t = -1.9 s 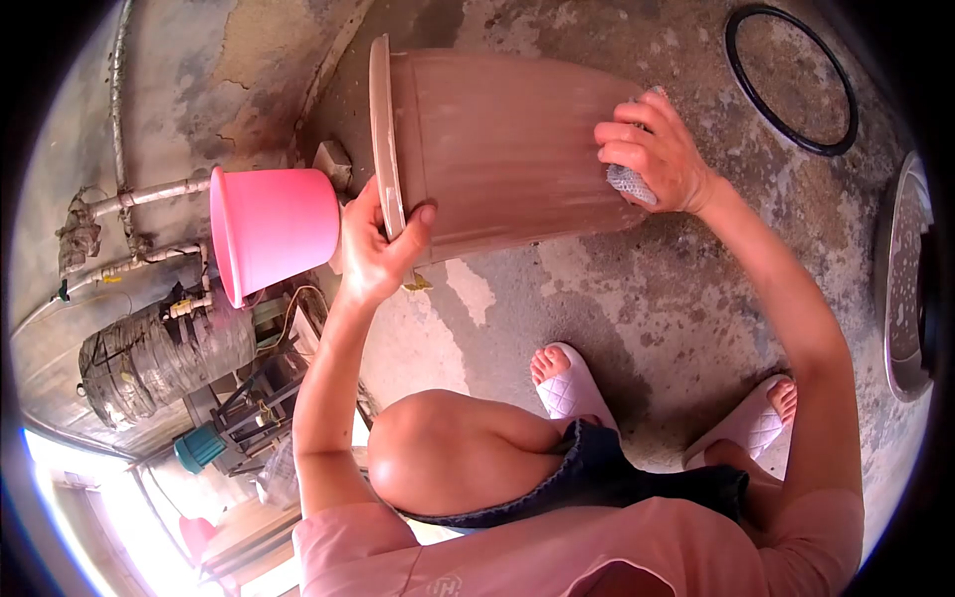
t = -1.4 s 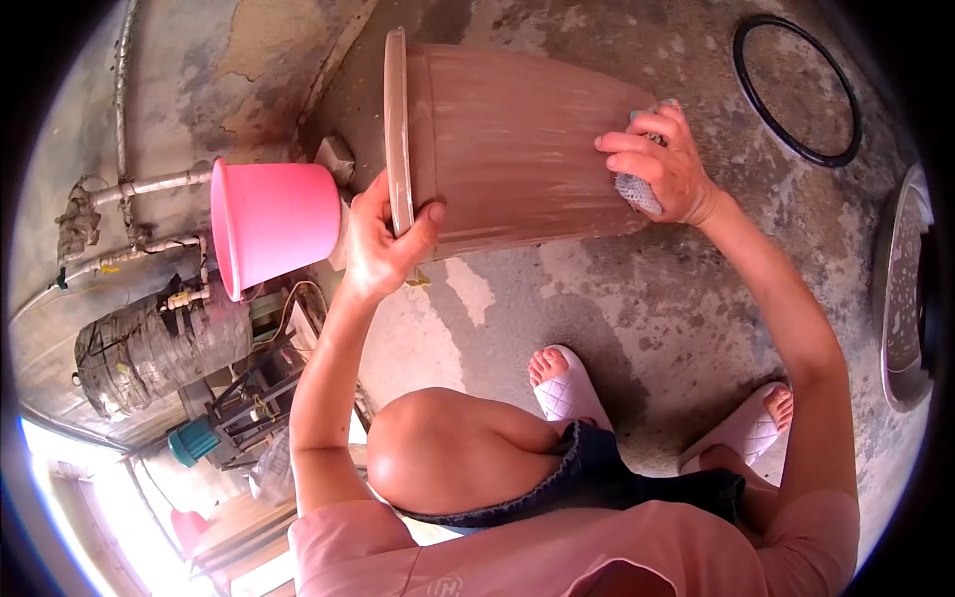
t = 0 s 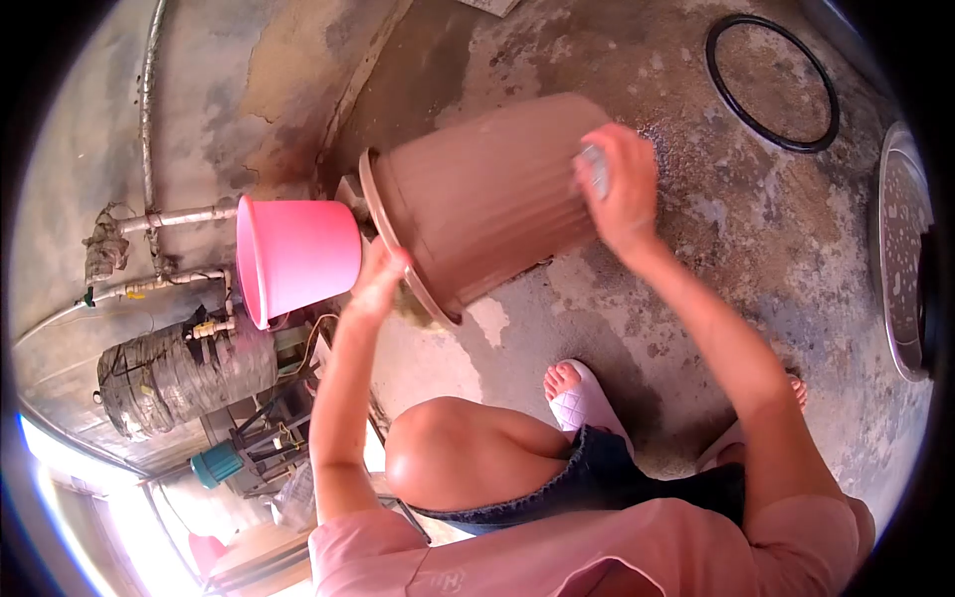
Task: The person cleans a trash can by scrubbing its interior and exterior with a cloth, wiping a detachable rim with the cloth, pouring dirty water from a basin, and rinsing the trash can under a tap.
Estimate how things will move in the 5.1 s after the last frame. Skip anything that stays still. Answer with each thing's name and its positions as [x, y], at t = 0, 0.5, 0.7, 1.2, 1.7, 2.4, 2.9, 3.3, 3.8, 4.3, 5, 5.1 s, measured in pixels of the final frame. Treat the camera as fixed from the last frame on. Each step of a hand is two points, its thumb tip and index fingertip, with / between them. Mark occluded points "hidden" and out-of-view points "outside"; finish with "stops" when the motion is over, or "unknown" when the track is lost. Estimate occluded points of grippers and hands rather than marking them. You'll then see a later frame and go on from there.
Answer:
brown plastic trash can: [485, 201] [490, 183] [497, 194] [517, 195] [520, 177] [535, 173] [544, 190] [540, 195] [537, 191] [532, 200] [551, 196] [554, 198]
grey striped scrubbing cloth: [594, 170] [616, 151] [607, 165] [608, 67] [595, 206] [645, 109] [548, 78] [616, 79] [590, 218] [612, 213] [564, 123] [670, 101]
yellow-green rag: [413, 307] [470, 319] [448, 305] [478, 325] hidden hidden hidden [471, 319] hidden hidden hidden hidden
left hand: [403, 246]/[397, 222] [476, 284]/[461, 242] [414, 235]/[430, 229] [474, 275]/[463, 235] [478, 262]/[473, 231] [497, 269]/[496, 260] [504, 290]/[500, 288] [467, 218]/[463, 185] [431, 193]/[443, 183] [442, 219]/[449, 204] [475, 245]/[466, 217] [477, 267]/[472, 245]
right hand: [582, 163]/[589, 142] [609, 134]/[614, 121] [596, 154]/[600, 134] [596, 53]/[605, 72] [572, 201]/[576, 169] [631, 106]/[634, 90] [536, 90]/[537, 78] [603, 79]/[615, 51] [584, 206]/[580, 186] [603, 205]/[607, 180] [568, 155]/[580, 155] [650, 99]/[648, 114]

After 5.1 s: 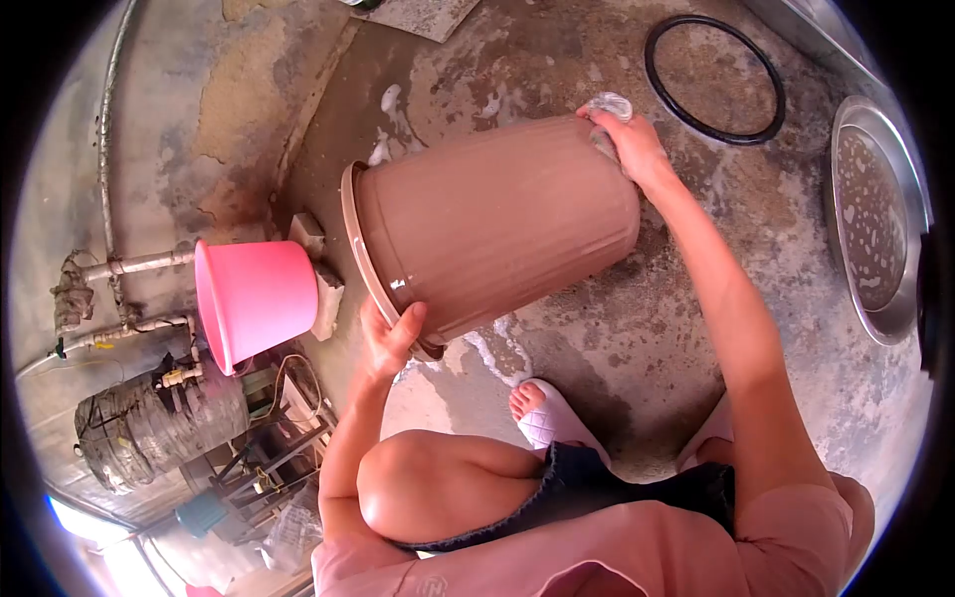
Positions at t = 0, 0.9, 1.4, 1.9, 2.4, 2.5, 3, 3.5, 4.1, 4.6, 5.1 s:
brown plastic trash can: [492, 227] [545, 210] [510, 238] [487, 227] [474, 250] [482, 211] [451, 184] [435, 226] stops
grey striped scrubbing cloth: [606, 113] [419, 231] [641, 154] [638, 207] [631, 269] [629, 283] [729, 142] [716, 168] [335, 251] [485, 194] [329, 205]
black plastic rim ring: [715, 79] [715, 79] [715, 79] [715, 79] [715, 79] [715, 79] [717, 83] [729, 108] [303, 50] [215, 287] [240, 242]
yellow-green rag: hidden hidden hidden [432, 352] [396, 309] [385, 296] [345, 244] [326, 293] [261, 318] [232, 401] [249, 378]
left hand: [421, 304]/[416, 282] [451, 315]/[447, 308] [439, 334]/[435, 333] [397, 291]/[392, 276] [354, 267]/[349, 269] [360, 219]/[349, 230] [441, 296]/[431, 285] [366, 319]/[351, 300] [126, 218]/[194, 153] [172, 351]/[185, 333] [205, 304]/[209, 299]
right hand: [585, 115]/[584, 129] [413, 232]/[408, 167] [626, 136]/[608, 139] [629, 174]/[598, 172] [585, 228]/[555, 228] [606, 213]/[588, 235] [738, 154]/[739, 130] [732, 182]/[729, 148] [360, 252]/[288, 193] [512, 237]/[471, 205] [324, 225]/[319, 182]

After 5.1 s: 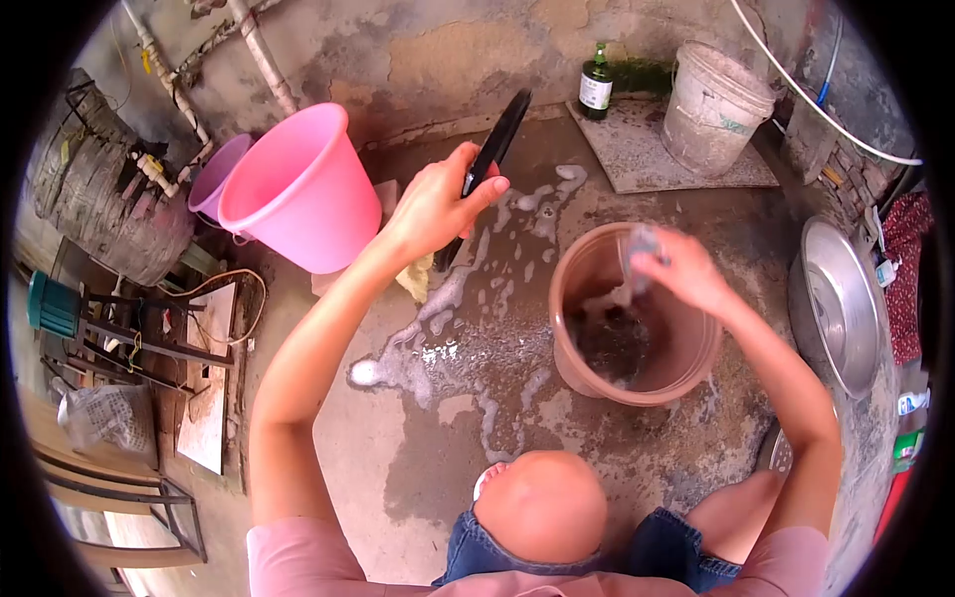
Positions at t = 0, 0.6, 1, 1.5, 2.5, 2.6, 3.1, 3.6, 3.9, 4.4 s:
grey striped scrubbing cloth: [639, 257] [580, 174] [574, 178] [606, 185] [542, 196] [550, 175] [540, 168] [531, 162] [575, 169] [641, 157]
black plastic rim ring: [485, 172] [532, 243] [515, 217] [525, 224] [529, 233] [508, 234] [513, 235] [507, 234] [480, 166] [519, 143]
yellow-green rag: [416, 275] [438, 279] hidden hidden [366, 241] [421, 282] [380, 236] [422, 219] [450, 208] [404, 252]
left hand: [504, 185]/[484, 181] [540, 218]/[526, 215] [527, 208]/[501, 191] [470, 248]/[458, 222] [512, 218]/[498, 192] [519, 201]/[495, 182] [517, 201]/[495, 178] [503, 190]/[482, 176] [435, 142]/[423, 154] [354, 115]/[422, 143]
right hand: [636, 265]/[634, 236] [588, 190]/[569, 154] [579, 189]/[552, 161] [615, 199]/[594, 169] [557, 200]/[537, 179] [562, 183]/[553, 158] [550, 168]/[538, 152] [536, 162]/[529, 144] [573, 146]/[578, 134] [634, 165]/[640, 137]

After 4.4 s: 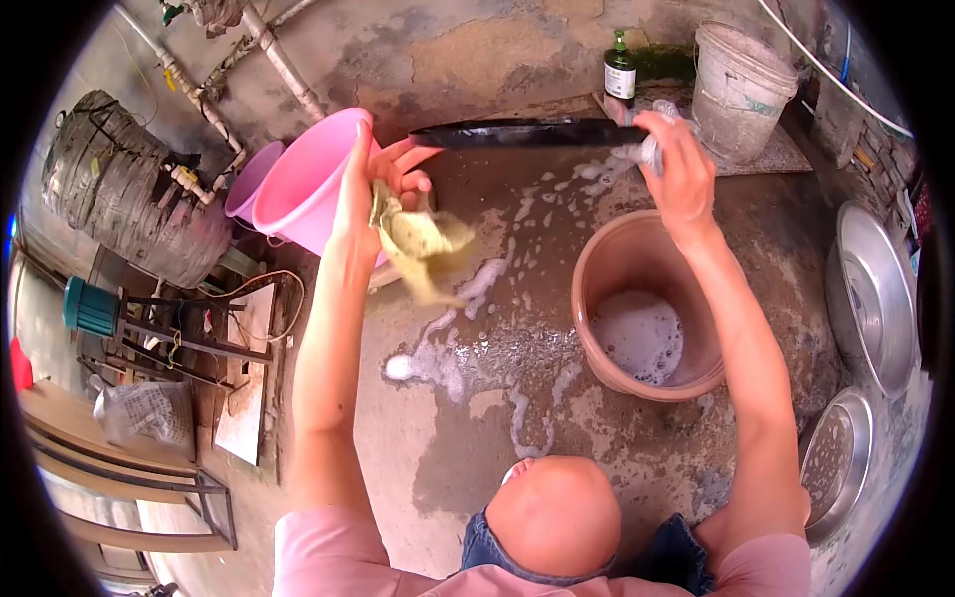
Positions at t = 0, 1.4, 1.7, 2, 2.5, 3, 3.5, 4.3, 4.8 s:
grey striped scrubbing cloth: [648, 137] [574, 143] [566, 161] [598, 157] [599, 142] [645, 141] [652, 134] [580, 127] [518, 161]
black plastic rim ring: [530, 134] [540, 234] [528, 236] [530, 237] [534, 218] [539, 194] [532, 187] [536, 214] [536, 211]
yellow-green rag: [418, 246] [444, 271] [428, 266] [424, 267] [419, 269] [414, 270] [430, 262] [458, 247] [419, 273]
left hand: [359, 120]/[430, 141] [539, 171]/[502, 183] [540, 189]/[505, 184] [531, 209]/[491, 206] [500, 208]/[472, 197] [484, 210]/[459, 205] [457, 206]/[439, 200] [509, 165]/[482, 182] [509, 188]/[487, 183]
right hand: [642, 148]/[642, 116] [569, 146]/[548, 133] [565, 160]/[539, 139] [581, 182]/[566, 157] [570, 162]/[562, 137] [609, 133]/[601, 119] [606, 119]/[599, 101] [539, 139]/[537, 117] [499, 159]/[487, 139]

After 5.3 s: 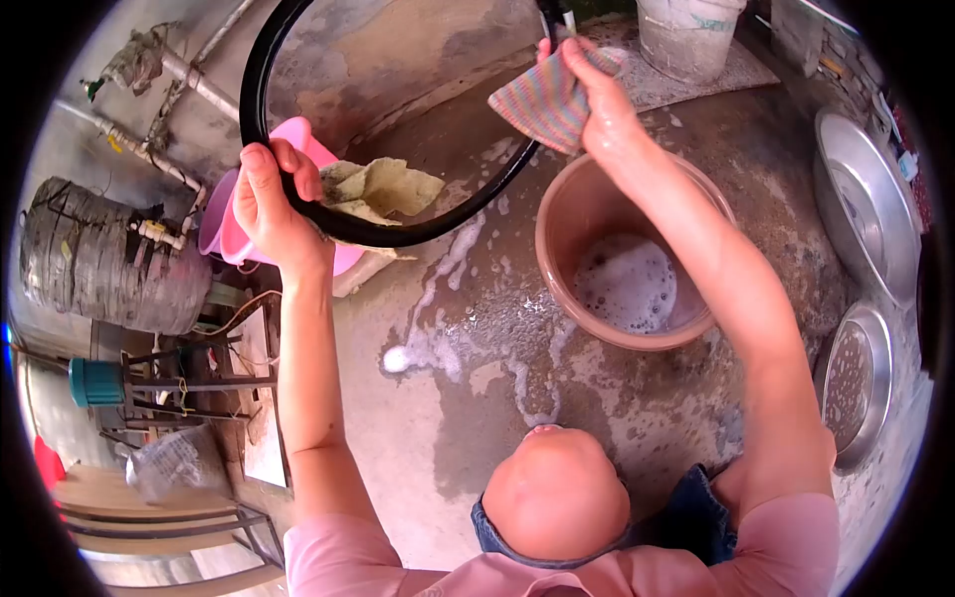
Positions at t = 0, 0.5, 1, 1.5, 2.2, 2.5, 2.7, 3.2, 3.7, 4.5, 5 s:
brown plastic trash can: [634, 251] [634, 251] [634, 251] [634, 251] [634, 251] [634, 251] [634, 251] [630, 240] [583, 212] [643, 216] [614, 212]
grey striped scrubbing cloth: [549, 99] [621, 226] [641, 309] [617, 275] [620, 296] [621, 303] [635, 289] hidden hidden hidden hidden
black plastic rim ring: [400, 104] [383, 70] [315, 289] [309, 295] [396, 472] [415, 391] [414, 390] [348, 425] [369, 369] [470, 340] [457, 306]
yellow-green rag: [376, 194] [380, 171] [287, 369] [260, 375] [381, 533] [387, 462] [395, 467] [311, 512] [328, 467] [446, 413] [427, 385]
left hand: [243, 149]/[286, 161] [291, 86]/[311, 102] [239, 304]/[257, 328] [231, 325]/[246, 357] [302, 491]/[317, 516] [311, 426]/[332, 454] [308, 425]/[332, 456] [245, 461]/[269, 492] [241, 404]/[266, 441] [336, 348]/[356, 389] [315, 321]/[337, 365]
right hand: [564, 44]/[558, 37] [617, 240]/[606, 231] [634, 329]/[626, 316] [614, 274]/[609, 279] [611, 338]/[618, 313] [608, 306]/[605, 292] [608, 278]/[609, 277] [599, 352]/[593, 307] [616, 166]/[610, 153] [687, 125]/[685, 121] [663, 130]/[669, 140]

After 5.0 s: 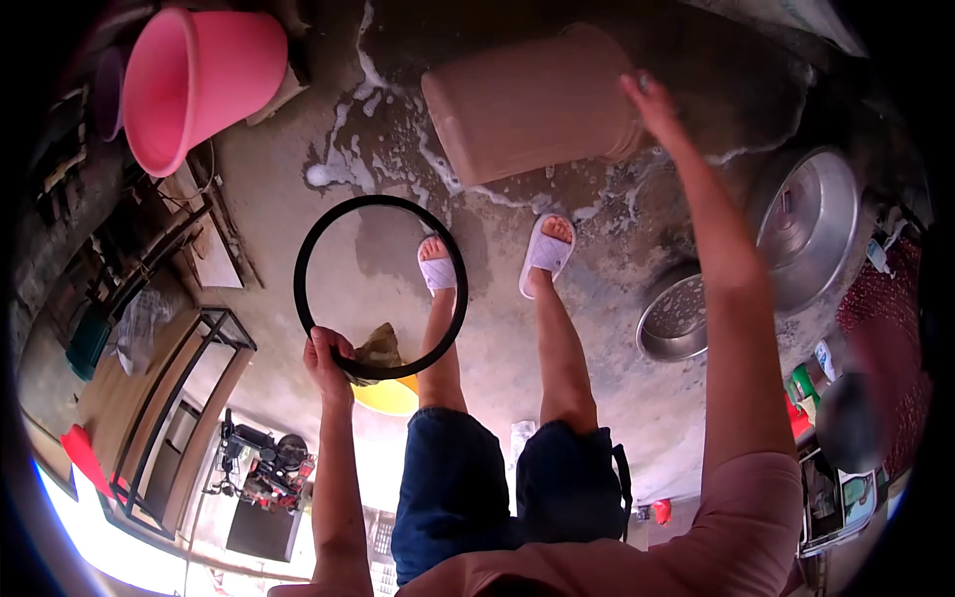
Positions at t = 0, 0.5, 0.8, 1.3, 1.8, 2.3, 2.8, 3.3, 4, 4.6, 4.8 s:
brown plastic trash can: [534, 104] [627, 148] [620, 227] [603, 200] stops
grey striped scrubbing cloth: hidden hidden hidden hidden [656, 425] [652, 411] [675, 387] hidden hidden hidden hidden
black plastic rim ring: [380, 287] [352, 335] [440, 396] [588, 307] [664, 367] [636, 235] [746, 427] [634, 303] [633, 395] [580, 392] [569, 398]
yellow-green rag: [376, 351] [339, 400] [396, 446] [534, 388] [566, 338] [593, 291] [727, 435] [628, 328] [615, 435] [563, 418] [550, 415]
small round steel basin: [679, 315] [679, 315] [679, 315] [679, 315] [679, 315] [679, 315] [679, 315] [690, 315] [711, 412] [705, 423] [704, 427]
left hand: [313, 328]/[332, 343] [283, 367]/[304, 381] [347, 416]/[360, 424] [496, 349]/[508, 351] [659, 395]/[635, 390] [648, 303]/[641, 288] [722, 455]/[710, 452] [658, 299]/[646, 290] [645, 397]/[632, 395] [602, 381]/[587, 378] [594, 380]/[578, 370]
right hand: [622, 78]/[629, 75] [581, 241]/[587, 212] [565, 282]/[571, 264] [617, 414]/[625, 404] [653, 423]/[660, 417] [648, 410]/[654, 404] [684, 372]/[684, 378] [701, 342]/[700, 338] [735, 437]/[736, 427] [770, 439]/[769, 425] [793, 435]/[788, 424]

